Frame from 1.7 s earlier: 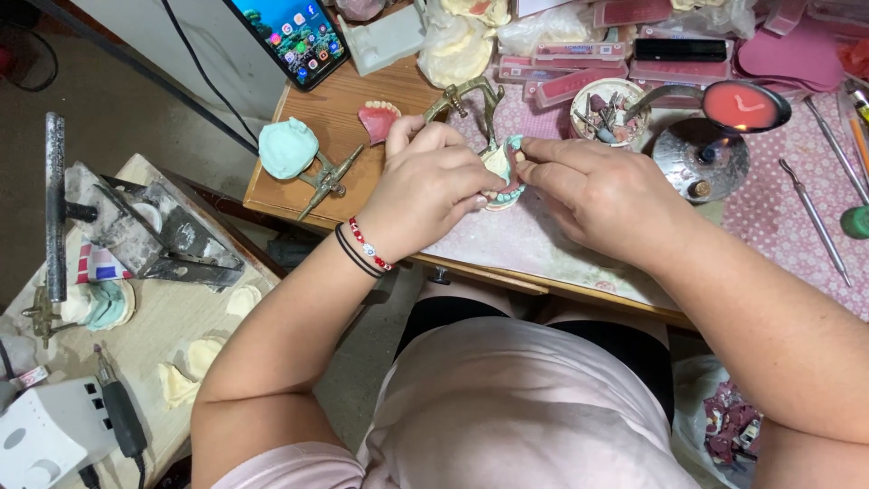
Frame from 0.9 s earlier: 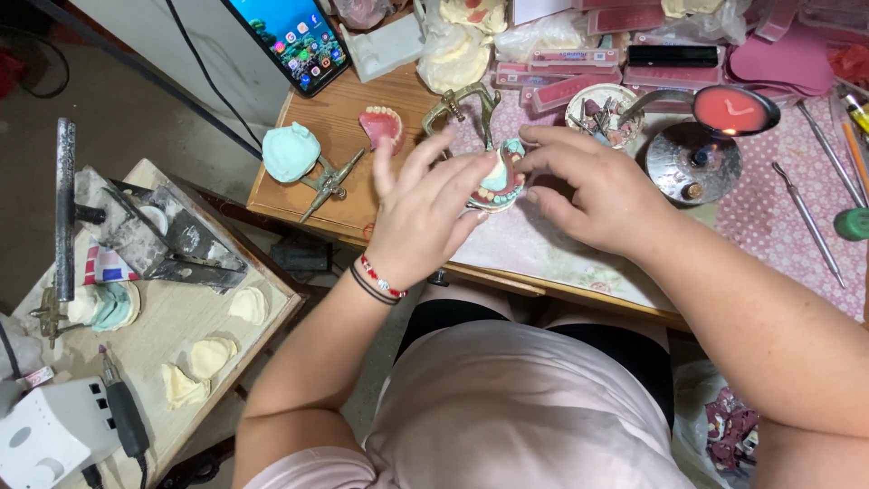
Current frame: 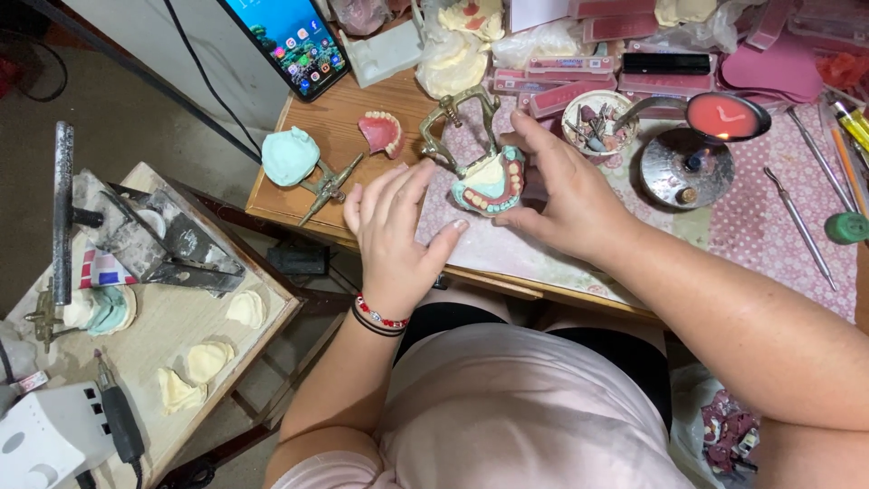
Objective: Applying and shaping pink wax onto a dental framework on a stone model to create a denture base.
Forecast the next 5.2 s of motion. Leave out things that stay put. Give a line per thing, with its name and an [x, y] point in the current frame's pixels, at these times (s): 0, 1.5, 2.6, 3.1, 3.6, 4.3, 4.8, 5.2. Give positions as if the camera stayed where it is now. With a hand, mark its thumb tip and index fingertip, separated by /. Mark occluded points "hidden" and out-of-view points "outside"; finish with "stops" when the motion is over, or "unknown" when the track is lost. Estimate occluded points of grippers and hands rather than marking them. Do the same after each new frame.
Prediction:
brass articulator with stone denture model: [481, 168] [193, 251] [473, 174] [571, 142] [559, 138] [486, 125] [477, 127] [508, 156]
metal wax spatula: [801, 227] [801, 227] [801, 227] [811, 233] [834, 298] [780, 264] [816, 289] [741, 225]
left hand: [465, 221]/[431, 166] [270, 283]/[97, 227] [512, 234]/[434, 129] [589, 205]/[527, 95] [578, 198]/[525, 102] [506, 180]/[462, 117] [504, 179]/[451, 106] [529, 212]/[474, 143]
right hand: [499, 223]/[517, 116] [418, 313]/[438, 215] [786, 251]/[812, 254] [822, 264]/[803, 248] [804, 273]/[784, 255] [734, 280]/[748, 277] [774, 273]/[781, 266] [688, 252]/[719, 216]

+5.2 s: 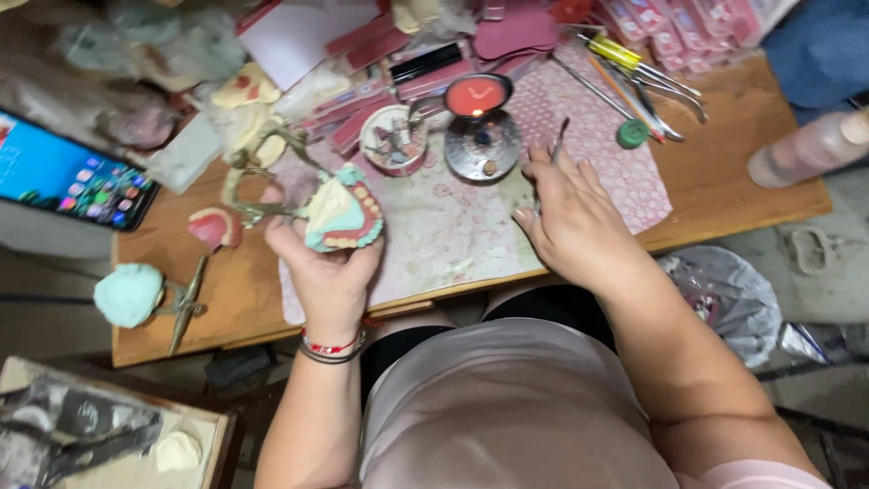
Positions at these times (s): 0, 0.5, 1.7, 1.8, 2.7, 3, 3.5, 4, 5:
brass articulator with stone denture model: [326, 202] [322, 205] [351, 159] [358, 161] [366, 176] [370, 174] [366, 175] [367, 175] [374, 174]
metal wax spatula: [549, 170] [648, 202] [557, 118] [560, 122] [553, 120] [558, 122] stops
left hand: [374, 241]/[286, 206] [369, 238]/[278, 198] [392, 211]/[341, 166] [397, 210]/[340, 173] [404, 215]/[339, 173] [412, 211]/[364, 157] [411, 212]/[323, 143] [411, 214]/[334, 148] [410, 218]/[330, 146]
right hand: [520, 212]/[528, 171] [574, 251]/[625, 203] [550, 106]/[539, 115] [556, 116]/[547, 116] [548, 115]/[548, 114] [560, 109]/[547, 116] [562, 108]/[548, 116] stops

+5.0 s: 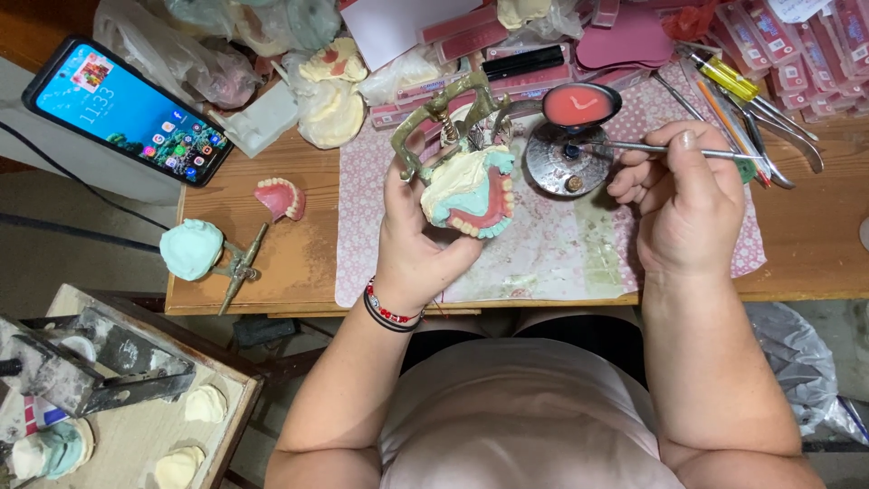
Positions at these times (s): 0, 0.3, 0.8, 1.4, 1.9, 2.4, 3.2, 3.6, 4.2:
right hand: [680, 134]/[658, 141] [680, 135]/[658, 142] [680, 134]/[657, 142] [679, 135]/[656, 143] [679, 135]/[657, 143] [683, 134]/[655, 140] [700, 131]/[672, 138] stops

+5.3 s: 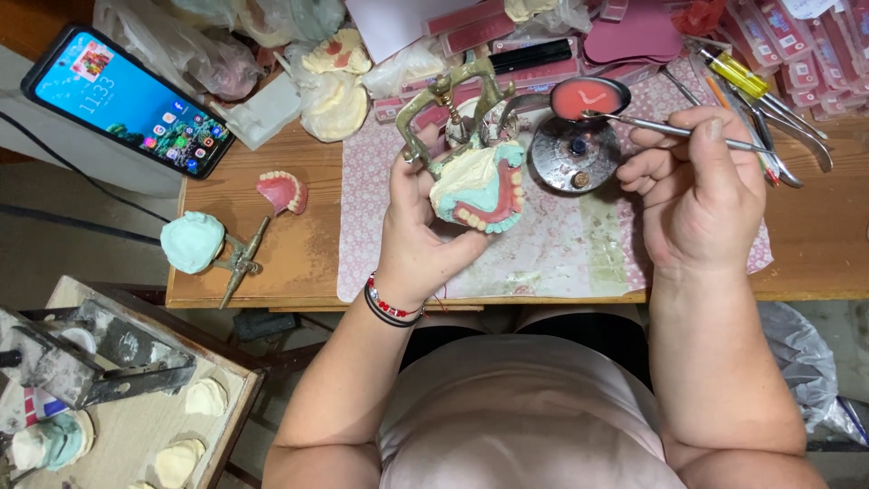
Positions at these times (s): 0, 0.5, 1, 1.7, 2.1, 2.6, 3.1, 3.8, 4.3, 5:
metal wax spatula: [686, 133] [602, 221] [598, 238] [677, 138] [681, 139] [685, 143] [686, 127] [635, 191] [590, 226] [606, 228]
left hand: [501, 224]/[431, 132] [499, 239]/[436, 157] [497, 239]/[430, 158] [493, 230]/[424, 151] [494, 227]/[422, 147] [495, 224]/[424, 143] [496, 226]/[425, 141] [498, 237]/[431, 148] [495, 243]/[440, 153] [493, 243]/[441, 143]
right hand: [704, 121]/[679, 125] [611, 220]/[593, 214] [607, 242]/[596, 232] [689, 121]/[660, 128] [693, 123]/[663, 129] [700, 123]/[670, 132] [704, 112]/[675, 115] [651, 180]/[622, 185] [596, 221]/[577, 218] [612, 228]/[596, 221]

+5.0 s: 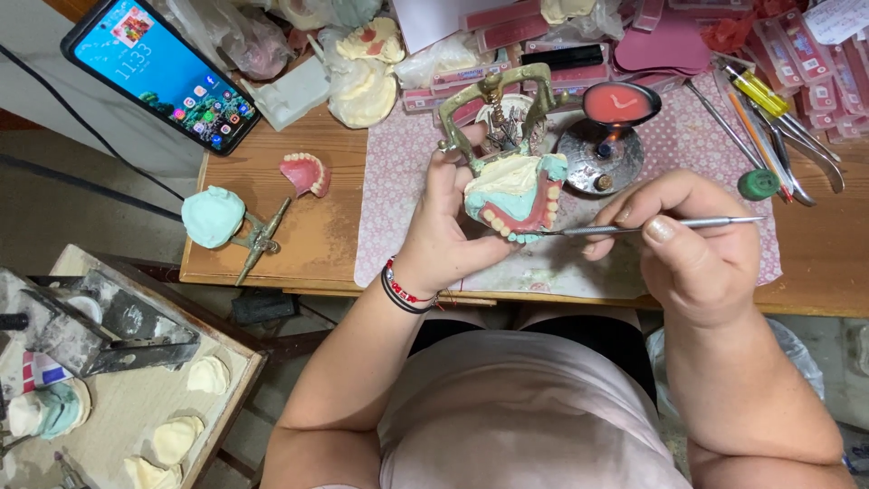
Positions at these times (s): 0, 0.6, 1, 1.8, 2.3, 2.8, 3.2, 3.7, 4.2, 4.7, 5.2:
metal wax spatula: [641, 227] [728, 134] [718, 137] [629, 208] [637, 210] [646, 210] [737, 138] [727, 128] [734, 138] [659, 204] [669, 234]
left hand: [519, 237]/[478, 135] [525, 228]/[466, 119] [526, 228]/[465, 121] [523, 231]/[476, 121] [512, 236]/[470, 132] [507, 236]/[475, 129] [515, 237]/[471, 128] [516, 241]/[469, 134] [518, 243]/[474, 131] stops
right hand: [648, 227]/[630, 219] [754, 119]/[717, 121] [741, 122]/[707, 127] [646, 193]/[615, 200] [648, 199]/[626, 202] [652, 203]/[636, 199] [767, 124]/[731, 128] [754, 110]/[718, 118] [762, 118]/[719, 131] [673, 187]/[646, 195] [676, 231]/[656, 223]

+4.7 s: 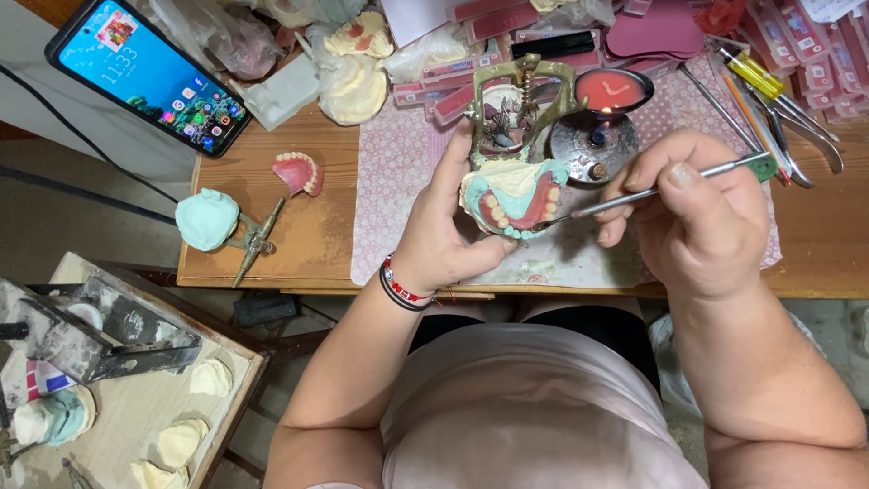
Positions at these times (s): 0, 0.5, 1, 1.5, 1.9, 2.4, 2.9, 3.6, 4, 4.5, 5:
brass articulator with stone denture model: [512, 177] [510, 177] [504, 173] [501, 172] [498, 174] [496, 173] [490, 169] stops
metal wax spatula: [652, 192] [663, 222] [649, 263] [650, 240] [628, 240] [622, 246] [749, 163] [722, 112] [719, 112] [688, 162] [627, 208]
left hand: [510, 239]/[467, 119] [511, 240]/[466, 121] [513, 237]/[459, 125] [513, 239]/[455, 134] [514, 239]/[457, 139] [512, 235]/[461, 142] [515, 233]/[454, 139] [514, 226]/[443, 143] [515, 229]/[445, 145] [518, 229]/[459, 142] [519, 228]/[448, 140]
right hand: [666, 174]/[639, 183] [669, 218]/[649, 212] [654, 264]/[634, 254] [665, 237]/[639, 226] [643, 242]/[620, 231] [632, 248]/[613, 242] [777, 155]/[741, 148] [749, 91]/[710, 100] [744, 91]/[705, 101] [717, 140]/[677, 155] [643, 197]/[614, 200]

